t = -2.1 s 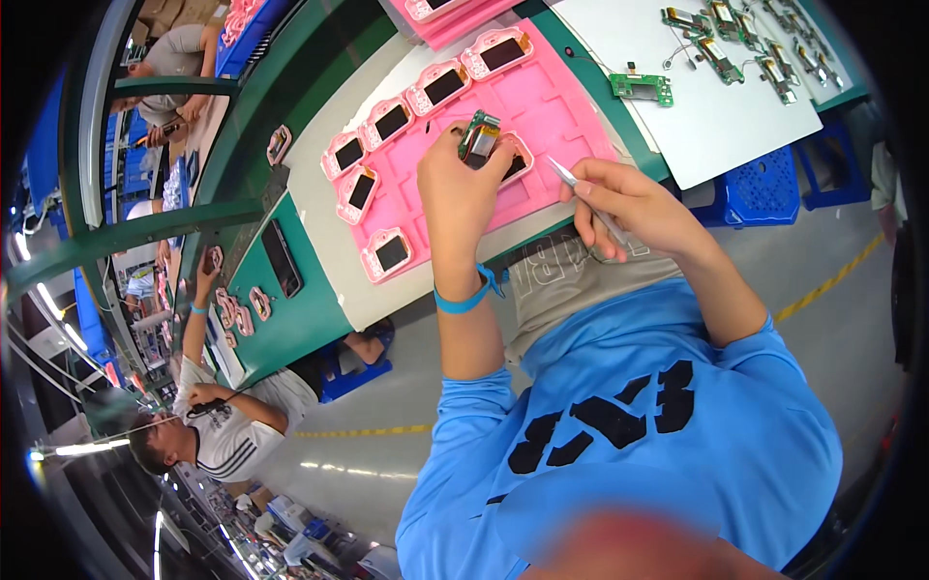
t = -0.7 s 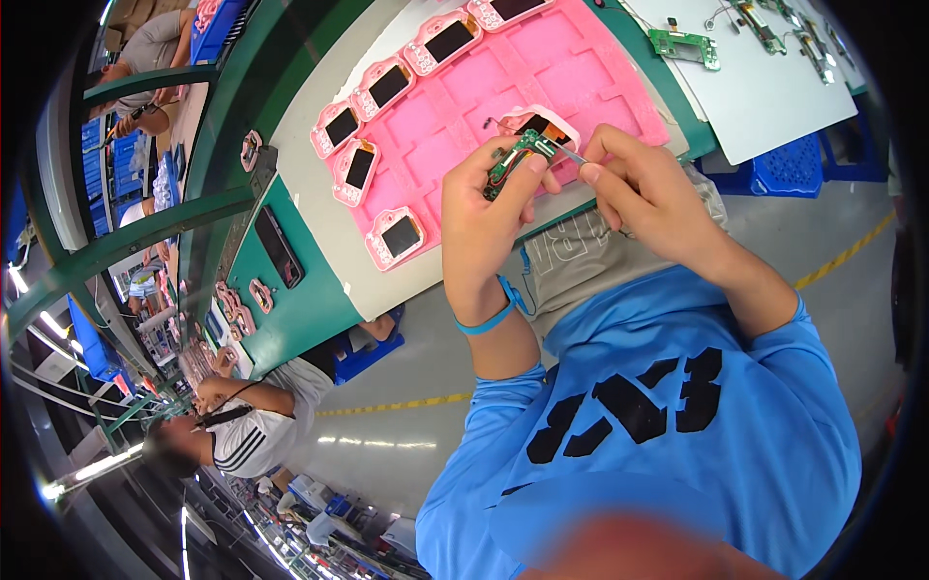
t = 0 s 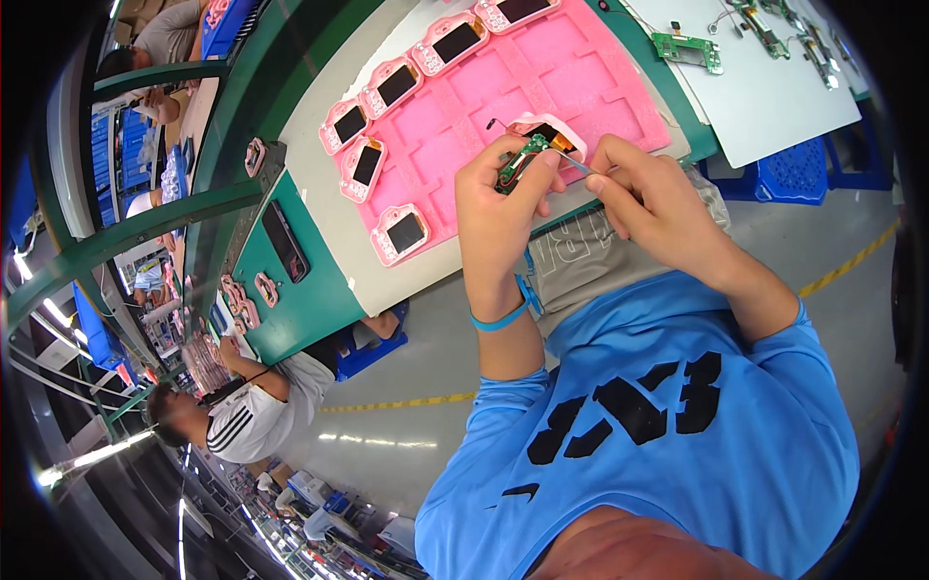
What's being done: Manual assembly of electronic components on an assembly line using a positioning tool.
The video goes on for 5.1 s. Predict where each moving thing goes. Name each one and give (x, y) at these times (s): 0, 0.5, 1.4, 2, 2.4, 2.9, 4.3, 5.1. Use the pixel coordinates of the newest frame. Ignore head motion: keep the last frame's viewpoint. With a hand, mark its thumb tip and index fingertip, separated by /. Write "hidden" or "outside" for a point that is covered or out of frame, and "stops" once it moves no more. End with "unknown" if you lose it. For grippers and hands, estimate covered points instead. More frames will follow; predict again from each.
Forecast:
metal tweezers: (578, 165) (649, 146) (548, 121) (688, 52) (695, 50) (545, 230) (400, 169) (595, 195)
green circuit board with battery: (521, 161) (569, 186) (535, 178) (355, 11) (340, 16) (231, 154) stops
pink toy shell with screen: (549, 142) (587, 164) (539, 177) (356, 13) (340, 18) (231, 154) stops
green circuit board with battery: (687, 51) (687, 51) (687, 51) (677, 50) (681, 52) (480, 255) (458, 305) (563, 242)
pink toy shell with screen: (402, 232) (402, 232) (402, 232) (402, 232) (402, 232) (402, 232) (371, 204) (526, 132)
left hand: (547, 158)/(549, 148) (546, 116)/(543, 96) (561, 165)/(511, 100) (372, 51)/(341, 31) (333, 29)/(306, 25) (498, 231)/(498, 204) (423, 305)/(475, 268) (583, 261)/(578, 232)
right hand: (598, 185)/(603, 192) (638, 168)/(621, 144) (567, 135)/(557, 105) (679, 66)/(676, 29) (693, 63)/(690, 47) (551, 244)/(522, 229) (415, 179)/(406, 173) (585, 232)/(583, 227)

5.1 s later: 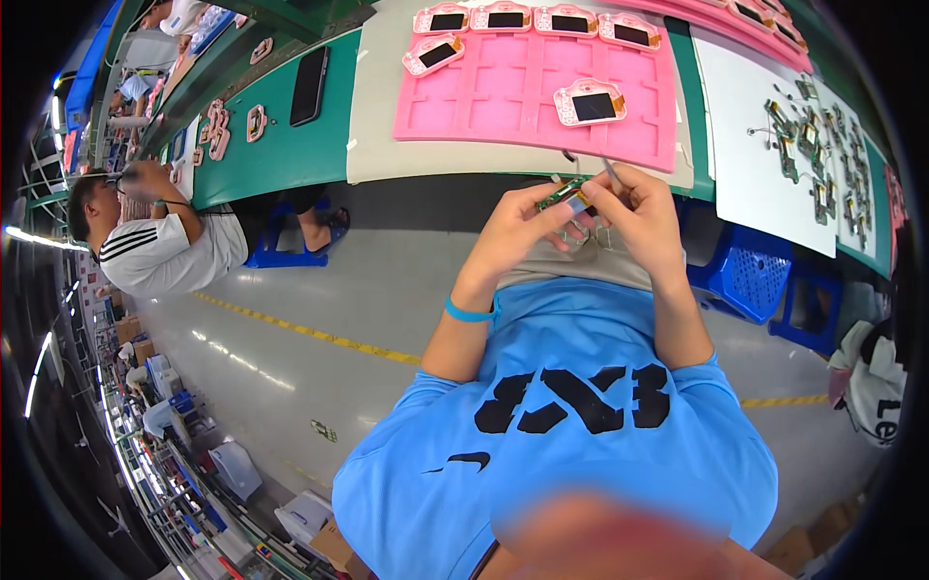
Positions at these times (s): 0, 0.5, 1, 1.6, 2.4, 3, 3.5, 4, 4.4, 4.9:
metal tweezers: (613, 175) (645, 145) (657, 138) (637, 163) (613, 137) (610, 149) (610, 152) (673, 139) (614, 108) (603, 114)
green circuit board with battery: (569, 196) (561, 160) (570, 107) (592, 75) (576, 98) (583, 116) (582, 120) (613, 99) (611, 101) (598, 105)
pink toy shell with screen: (589, 103) (589, 103) (589, 103) (603, 114) (597, 112) (602, 120) (603, 120) (617, 101) (609, 105) (599, 106)
left hand: (576, 220)/(578, 202) (571, 158)/(576, 179) (560, 99)/(576, 130) (603, 104)/(600, 99) (585, 118)/(585, 117) (588, 139)/(592, 137) (589, 144)/(593, 143) (619, 114)/(619, 124) (590, 103)/(577, 98) (595, 144)/(580, 84)
right hand: (591, 197)/(589, 195) (644, 163)/(621, 156) (664, 149)/(644, 155) (638, 145)/(626, 160) (622, 152)/(613, 165) (624, 167)/(617, 171) (626, 175)/(623, 180) (661, 165)/(652, 156) (622, 121)/(608, 93) (617, 124)/(608, 106)

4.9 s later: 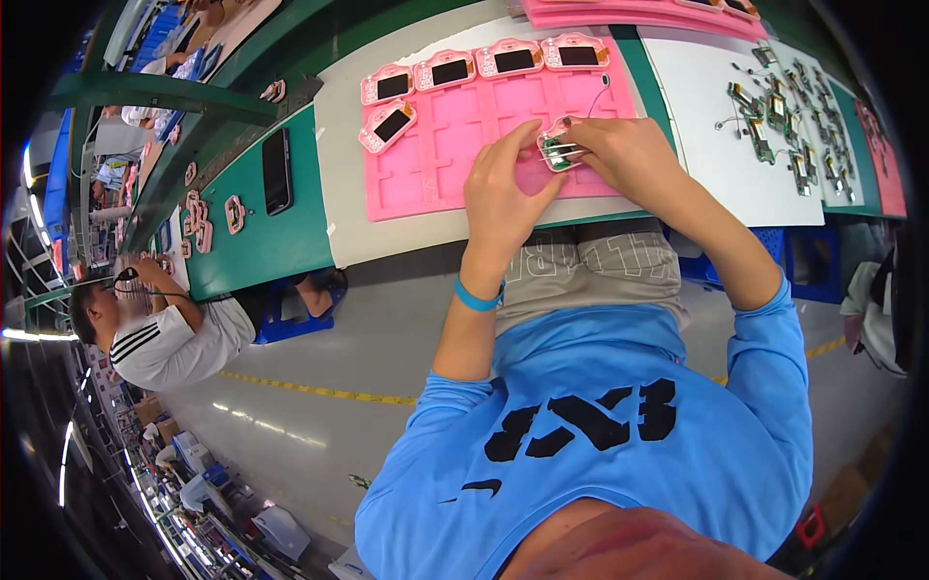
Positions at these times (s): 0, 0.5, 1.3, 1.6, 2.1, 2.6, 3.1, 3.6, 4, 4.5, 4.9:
metal tweezers: (566, 148) (583, 133) (631, 182) (747, 105) (741, 79) (555, 58) (590, 159) (682, 170) (684, 211) (643, 189) (642, 211)
green circuit board with battery: (559, 151) (559, 145) outside (395, 11) stops
pink toy shell with screen: (560, 148) (562, 143) outside (395, 11) stops
green circuit board with battery: (740, 97) (740, 97) (740, 97) (738, 97) (715, 96) (501, 199) (514, 199) (573, 167) (632, 126) (606, 123) (604, 124)
pink toy shell with screen: (576, 55) (576, 55) (576, 55) (576, 55) (576, 55) (576, 55) (576, 55) (576, 55) (635, 150) (614, 157) (613, 159)
pink toy shell with screen: (511, 59) (511, 59) (511, 59) (511, 59) (511, 59) (513, 58) (541, 151) (556, 146) stops
left hand: (565, 181)/(537, 124) (560, 171)/(529, 123) (428, 16)/(397, 0) (537, 105)/(543, 76) (676, 210)/(684, 182) (528, 189)/(524, 171) (548, 196)/(541, 190) (591, 177)/(595, 195) (632, 140)/(621, 142) (619, 143)/(619, 132) (615, 144)/(617, 131)
right hand: (582, 155)/(569, 138) (584, 142)/(572, 112) (633, 184)/(618, 156) (736, 120)/(736, 106) (719, 90)/(713, 95) (559, 59)/(554, 52) (599, 153)/(578, 141) (692, 192)/(676, 194) (687, 203)/(669, 204) (646, 189)/(634, 209) (640, 192)/(627, 209)

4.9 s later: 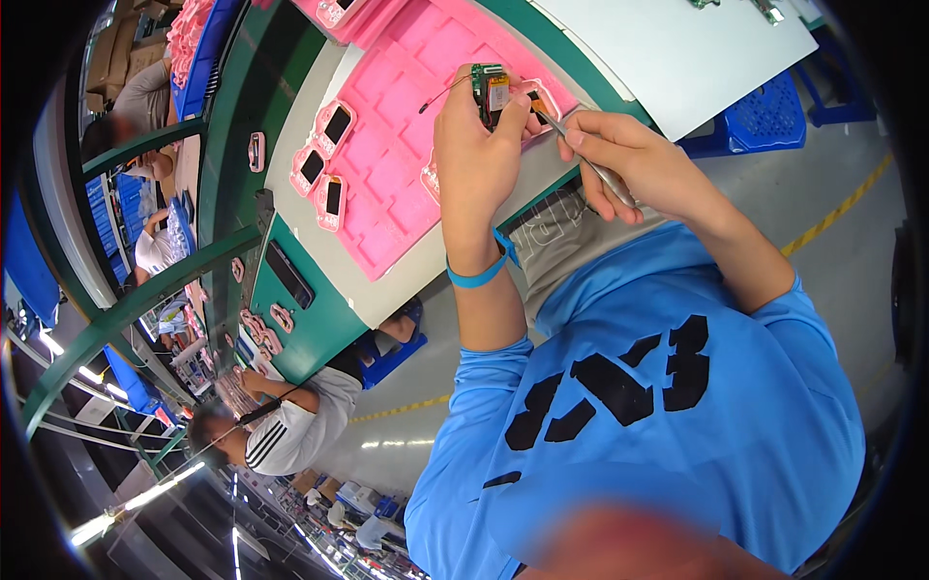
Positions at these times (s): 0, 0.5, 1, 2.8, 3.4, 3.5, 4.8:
metal tweezers: (586, 158) (560, 128) (567, 142) (570, 144) (571, 142) (574, 146) (589, 122)
green circuit board with battery: (489, 93) (479, 128) (498, 145) hidden (509, 146) (510, 147) (519, 140)
pink toy shell with screen: (534, 110) (521, 112) (518, 115) hidden (523, 114) (523, 116) (514, 109)
left hand: (519, 101)/(513, 85) (510, 127)/(508, 113) (523, 145)/(524, 129) unknown
right hand: (572, 139)/(569, 165) (574, 135)/(568, 161) (576, 151)/(567, 159) (582, 157)/(566, 139) (587, 155)/(571, 137) (588, 156)/(572, 138) (604, 137)/(586, 152)

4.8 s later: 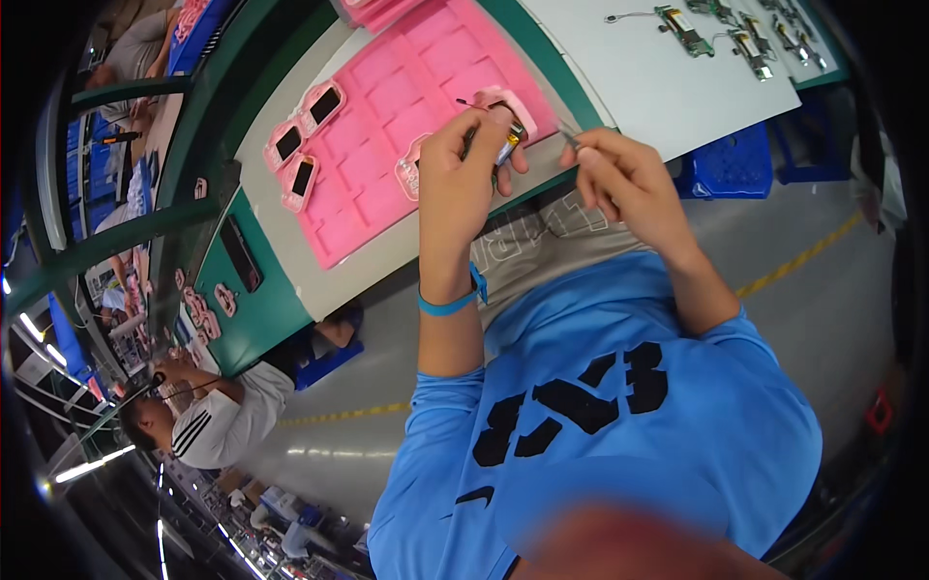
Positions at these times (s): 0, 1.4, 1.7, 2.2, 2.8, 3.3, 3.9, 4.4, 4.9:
metal tweezers: (570, 139) (537, 120) (542, 98) (618, 89) (676, 16) (635, 88) (545, 229) (550, 123) (527, 156)
green circuit board with battery: (505, 142) (500, 130) (485, 127) (303, 33) (241, 86) stops
pink toy shell with screen: (505, 113) (506, 124) (491, 124) (306, 34) (241, 86) stops
pink toy shell with screen: (411, 168) (411, 168) (411, 168) (411, 168) (434, 159) (456, 132) (456, 132) (456, 132) (469, 134)
green circuit board with battery: (682, 30) (682, 30) (682, 30) (682, 30) (667, 15) (635, 79) (434, 268) (377, 144) (403, 103)
left hand: (504, 118)/(518, 133) (512, 146)/(503, 81) (516, 147)/(491, 81) (308, 57)/(288, 43) (453, 188)/(444, 160) (551, 220)/(539, 189) (489, 232)/(502, 218) (439, 130)/(460, 146) (466, 111)/(452, 113)
right hand: (583, 155)/(563, 167) (556, 127)/(536, 101) (544, 112)/(521, 81) (614, 96)/(601, 78) (668, 23)/(683, 9) (658, 46)/(653, 46) (536, 245)/(517, 231) (565, 132)/(544, 146) (524, 150)/(510, 163)

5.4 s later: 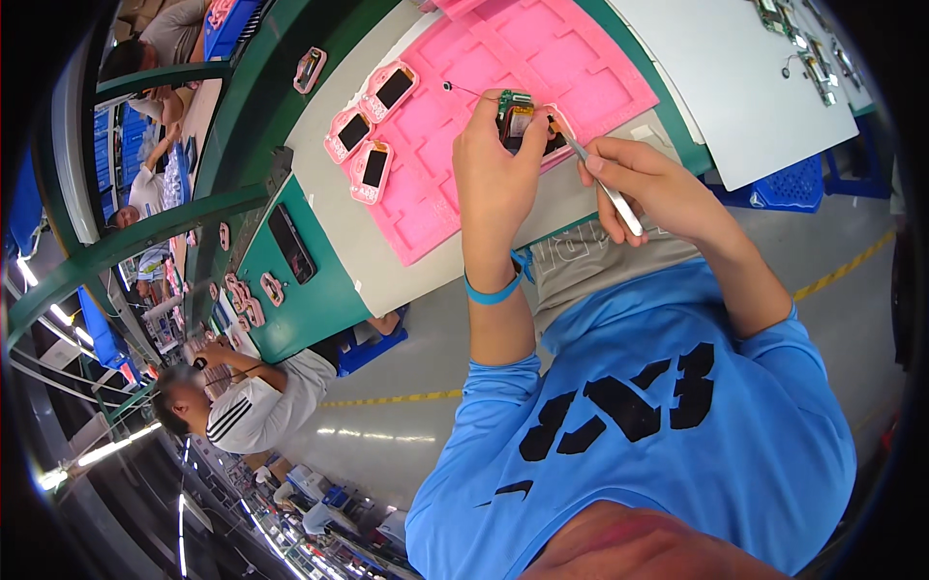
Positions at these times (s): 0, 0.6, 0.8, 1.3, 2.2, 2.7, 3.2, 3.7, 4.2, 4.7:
metal tweezers: (604, 187) (596, 188) (601, 189) (602, 191) (580, 167) (583, 161) (588, 163) (586, 171) (600, 174) hidden
pink toy shell with screen: (552, 135) (551, 136) (551, 138) (551, 140) (542, 137) (544, 134) (543, 137) (542, 140) (543, 140) (581, 122)
green circuit board with battery: (514, 119) (512, 123) (511, 123) (508, 127) (512, 173) (518, 170) (520, 172) (521, 174) (544, 153) (569, 135)
left hand: (541, 121)/(528, 111) (541, 129)/(526, 111) (542, 130)/(526, 110) (539, 131)/(524, 111) (540, 168)/(542, 155) (545, 167)/(547, 152) unknown
right hand: (590, 160)/(587, 186) (583, 167)/(584, 194) (589, 168)/(588, 195) (589, 172)/(593, 197) (601, 181)/(585, 169) (606, 180)/(592, 164) (608, 183)/(593, 166) (607, 186)/(590, 168) (618, 169)/(605, 167) (602, 136)/(569, 100)

